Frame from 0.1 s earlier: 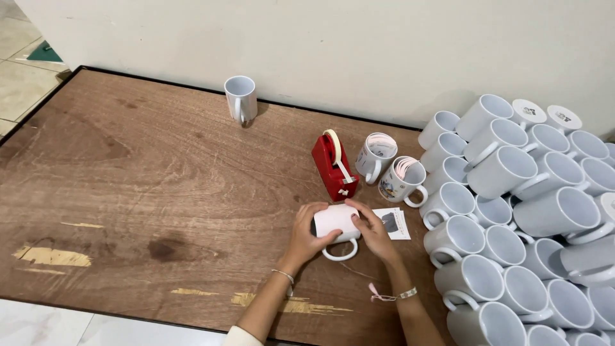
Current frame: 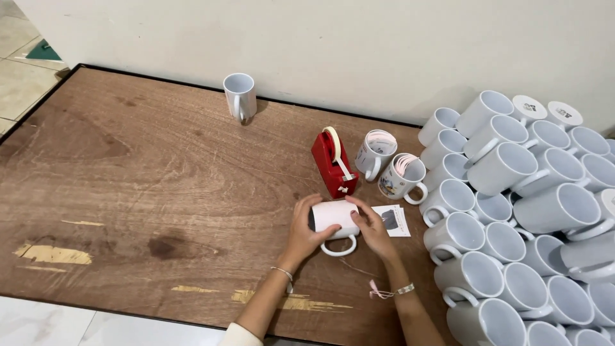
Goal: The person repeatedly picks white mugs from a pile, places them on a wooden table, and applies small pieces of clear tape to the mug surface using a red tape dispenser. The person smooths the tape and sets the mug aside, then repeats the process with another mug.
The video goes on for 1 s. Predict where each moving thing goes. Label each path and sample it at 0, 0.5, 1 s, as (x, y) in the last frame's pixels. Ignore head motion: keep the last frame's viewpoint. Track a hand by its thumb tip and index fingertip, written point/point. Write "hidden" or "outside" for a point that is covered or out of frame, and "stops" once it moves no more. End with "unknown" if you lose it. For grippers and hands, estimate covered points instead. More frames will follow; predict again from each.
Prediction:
left hand: (339, 226)/(320, 200) (333, 216)/(331, 218) (336, 214)/(332, 217)
right hand: (352, 213)/(346, 198) (356, 205)/(348, 190) (359, 229)/(358, 206)

